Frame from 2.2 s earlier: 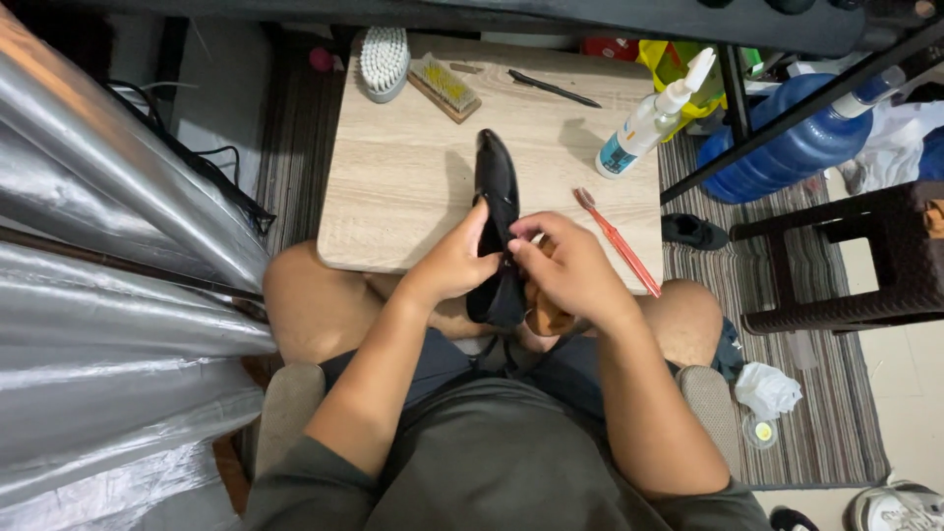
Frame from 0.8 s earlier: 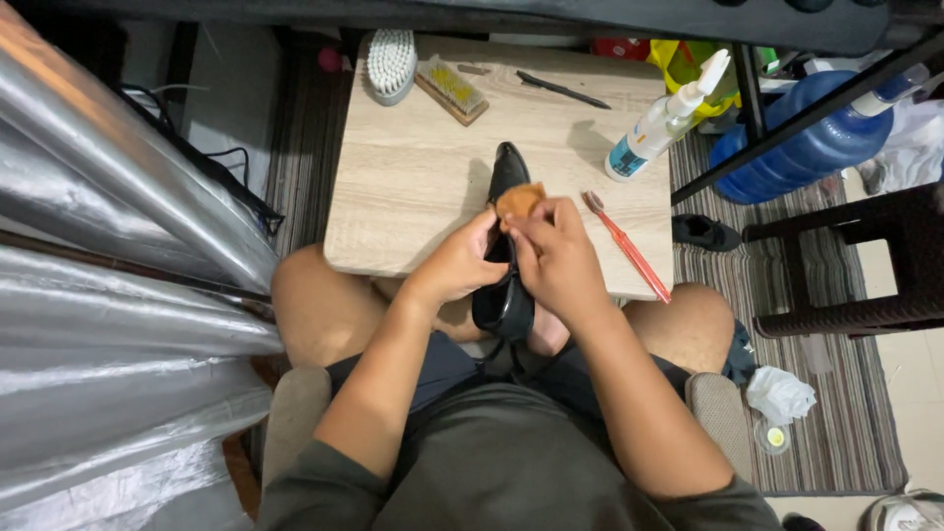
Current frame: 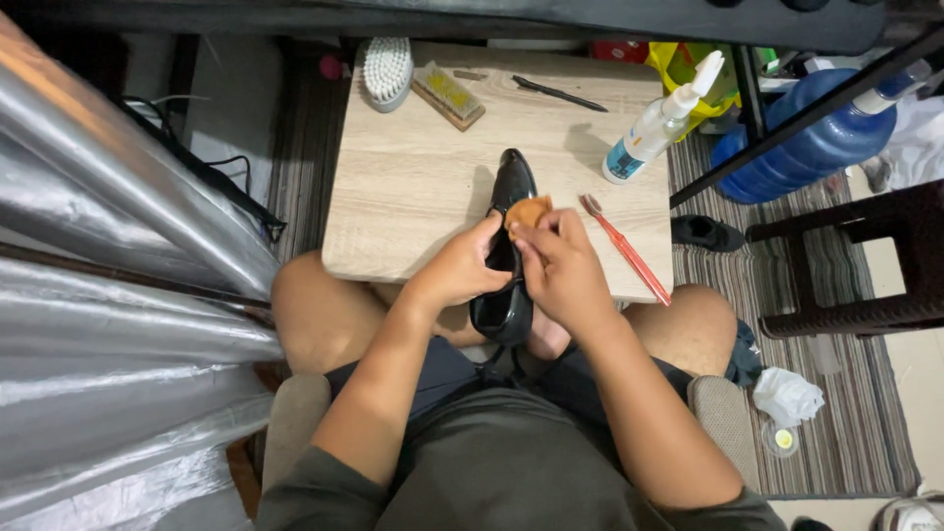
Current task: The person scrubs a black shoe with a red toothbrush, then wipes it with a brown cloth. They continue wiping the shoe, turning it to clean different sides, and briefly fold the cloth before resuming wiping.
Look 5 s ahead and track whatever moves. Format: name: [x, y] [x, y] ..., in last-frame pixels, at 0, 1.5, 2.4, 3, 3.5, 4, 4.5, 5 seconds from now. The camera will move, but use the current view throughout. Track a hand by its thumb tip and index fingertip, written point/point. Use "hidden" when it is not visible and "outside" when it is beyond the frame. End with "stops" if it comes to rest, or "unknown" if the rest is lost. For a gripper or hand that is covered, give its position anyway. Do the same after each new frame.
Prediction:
black shoe with gold buckle: [503, 249] [466, 240] [474, 229] [463, 227] [471, 227] stops
brown cloth: [528, 215] [556, 276] [543, 263] [502, 212] [532, 236] [533, 248] [535, 259] [515, 228]
left hand: [526, 281]/[503, 209] [468, 235]/[448, 223] [437, 204]/[459, 203] [433, 204]/[461, 214] [448, 204]/[466, 212] [451, 205]/[477, 209] [454, 211]/[477, 212] [456, 212]/[474, 215]
right hand: [519, 241]/[513, 227] [573, 245]/[564, 252] [548, 249]/[545, 240] [491, 252]/[483, 227] [492, 256]/[479, 225] [498, 269]/[486, 255] [504, 278]/[492, 269] [500, 259]/[490, 241]

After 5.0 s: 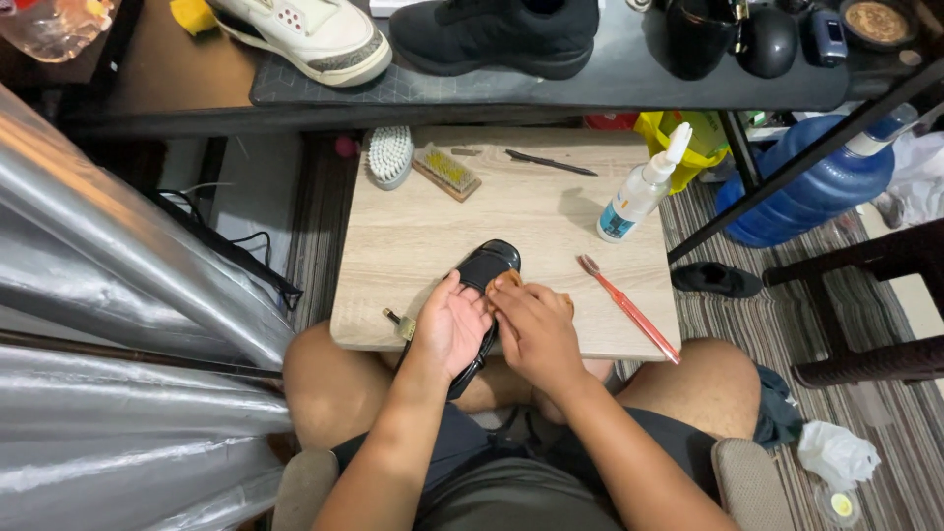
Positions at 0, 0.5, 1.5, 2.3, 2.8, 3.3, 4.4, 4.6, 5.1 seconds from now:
black shoe with gold buckle: [476, 285] [480, 288] [479, 287] [474, 280] [472, 276] [449, 230] [482, 238] [488, 244] [496, 250]
brown cloth: [510, 282] [531, 307] [527, 300] [498, 270] [529, 303] [547, 329] [522, 322] [529, 319] [533, 319]
left hand: [458, 270]/[475, 271] [461, 268]/[479, 265] [462, 264]/[472, 280] [456, 263]/[477, 260] [440, 256]/[467, 269] [376, 238]/[426, 231] [405, 251]/[449, 249] [411, 254]/[459, 245] [421, 260]/[468, 251]
right hand: [498, 311]/[488, 295] [505, 332]/[495, 323] [506, 323]/[494, 312] [504, 284]/[495, 266] [494, 320]/[484, 301] [552, 312]/[553, 291] [515, 321]/[520, 292] [526, 319]/[526, 292] [531, 316]/[526, 294]

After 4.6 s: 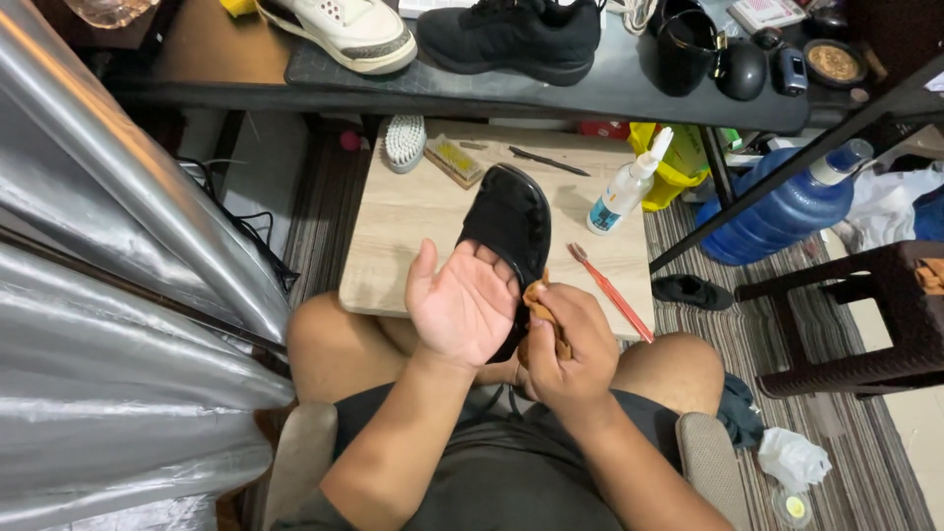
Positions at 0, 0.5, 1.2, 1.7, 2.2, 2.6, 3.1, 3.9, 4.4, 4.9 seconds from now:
black shoe with gold buckle: [503, 242] [508, 249] [507, 236] [516, 238] [522, 244] [515, 255] [504, 268] [505, 272] [511, 269] [515, 271]
brown cloth: [541, 314] [545, 314] [540, 303] [550, 295] [570, 308] [574, 297] [553, 289] [563, 278] [577, 269] [593, 277]
left hand: [427, 246]/[475, 241] [434, 254]/[481, 248] [424, 244]/[476, 239] [426, 238]/[494, 224] [438, 247]/[499, 237] [464, 274]/[493, 274] [505, 302]/[522, 291] [505, 309]/[531, 292] [479, 300]/[519, 293] [475, 299]/[526, 268]
right hand: [538, 314]/[540, 288] [543, 312]/[540, 290] [542, 306]/[537, 289] [557, 293]/[548, 278] [565, 290]/[564, 284] [568, 272]/[568, 269] [555, 283]/[560, 276] [562, 261]/[560, 265] [585, 256]/[591, 258] [583, 253]/[589, 260]

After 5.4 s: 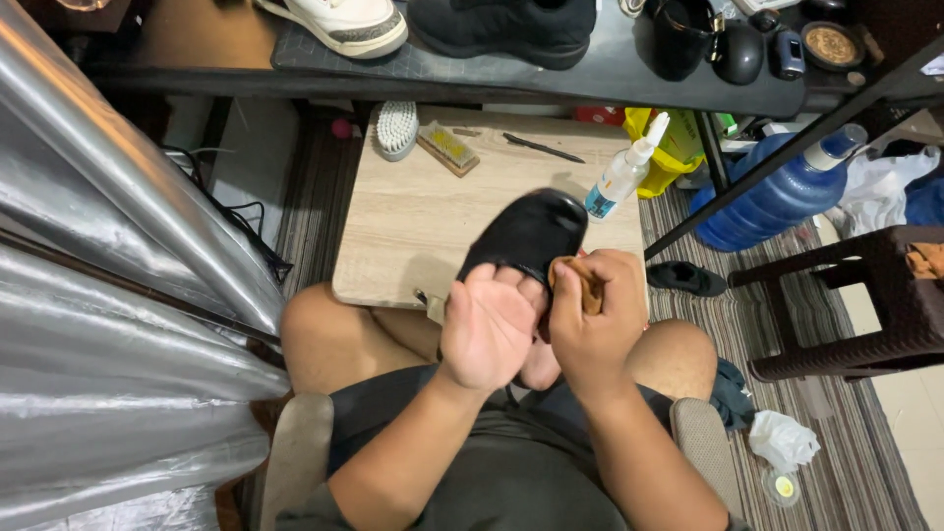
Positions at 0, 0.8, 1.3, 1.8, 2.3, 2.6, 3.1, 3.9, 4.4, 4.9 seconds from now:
black shoe with gold buckle: [510, 258] [505, 249] [481, 244] [488, 258] [486, 264] [493, 265] [505, 279] [494, 287] [496, 284] [495, 246]
brown cloth: [578, 282] [530, 337] [569, 310] [555, 299] [569, 285] [592, 264] [615, 265] [566, 247] [591, 265] [561, 328]
left hand: [452, 284]/[489, 280] [418, 280]/[482, 263] [429, 275]/[490, 210] [472, 293]/[529, 226] [490, 303]/[529, 231] [507, 302]/[553, 230] [537, 344]/[542, 282] [537, 336]/[555, 268] [521, 350]/[530, 288] [418, 280]/[498, 225]
right hand: [562, 260]/[576, 267] [530, 297]/[537, 291] [580, 283]/[601, 249] [551, 297]/[544, 217] [569, 279]/[546, 219] [578, 261]/[580, 247] [594, 233]/[593, 238] [570, 246]/[558, 254] [579, 238]/[579, 246] [553, 280]/[556, 273]

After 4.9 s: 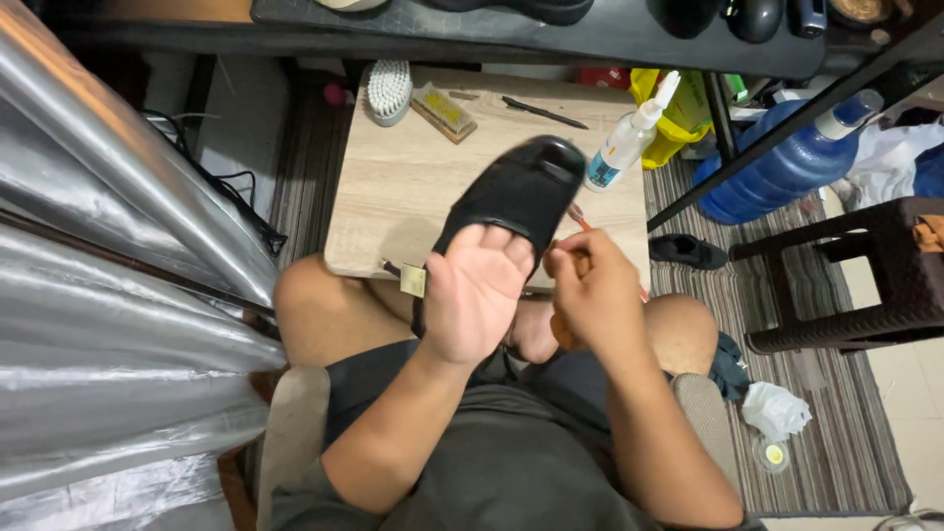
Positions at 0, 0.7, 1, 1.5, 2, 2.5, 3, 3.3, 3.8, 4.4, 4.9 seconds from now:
black shoe with gold buckle: [499, 217] [484, 215] [475, 208] [459, 205] [422, 229] [408, 238] [418, 233] stops
brown cloth: [565, 302] [555, 177] [520, 251] [522, 251] [541, 255] [550, 257] [550, 287] [548, 301] [527, 315] [535, 314] [535, 266]
left hand: [419, 252]/[503, 193] [435, 255]/[504, 213] [413, 228]/[476, 193] [396, 206]/[439, 193] [469, 186]/[462, 201] [484, 229]/[466, 196] [538, 280]/[541, 261] [501, 276]/[518, 255] [528, 293]/[534, 275] [528, 289]/[532, 282] [494, 249]/[496, 242]
right hand: [558, 252]/[561, 245] [541, 220]/[532, 192] [531, 253]/[506, 239] [534, 245]/[542, 213] [561, 247]/[570, 240] [571, 275]/[570, 237] [563, 284]/[574, 229] [586, 294]/[582, 255] [569, 301]/[557, 304] [567, 295]/[556, 286] [582, 257]/[597, 229]

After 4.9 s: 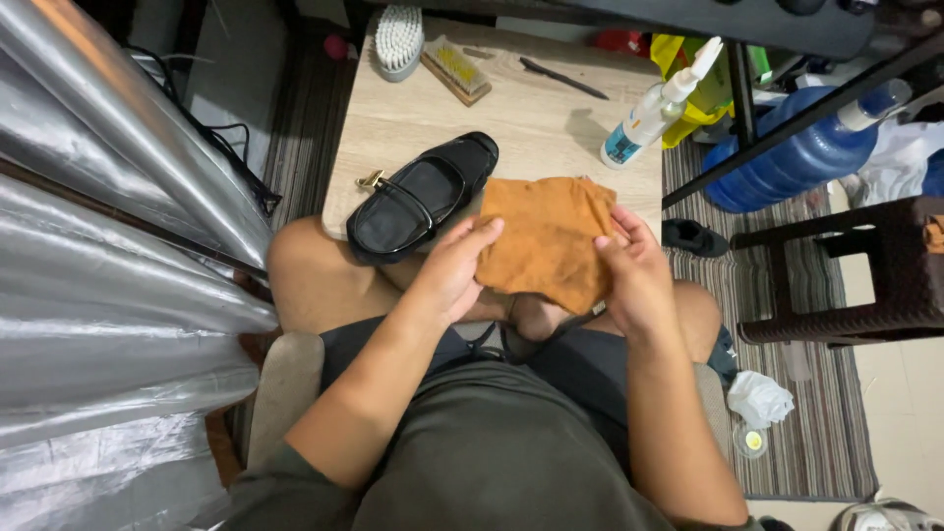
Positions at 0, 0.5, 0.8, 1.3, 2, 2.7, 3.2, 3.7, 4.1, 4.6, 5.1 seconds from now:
brown cloth: [544, 242] [541, 242] [576, 268] [524, 235] [521, 303] [580, 310] [539, 308] [543, 287] [553, 298] [547, 305] [569, 319]
left hand: [503, 222]/[505, 214] [573, 305]/[569, 300] [523, 255]/[536, 228] [556, 268]/[530, 219] [513, 274]/[537, 258] [519, 263]/[552, 271] [513, 269]/[512, 258] [513, 268]/[515, 251] [497, 269]/[507, 255] [517, 287]/[520, 261] [506, 276]/[513, 252]
right hand: [594, 236]/[611, 206] [549, 252]/[549, 234] [620, 235]/[604, 225] [522, 305]/[520, 248] [563, 300]/[574, 280] [627, 266]/[639, 236] [598, 300]/[595, 298] [618, 280]/[586, 278] [598, 296]/[576, 266] [586, 293]/[564, 289] [640, 289]/[634, 274]

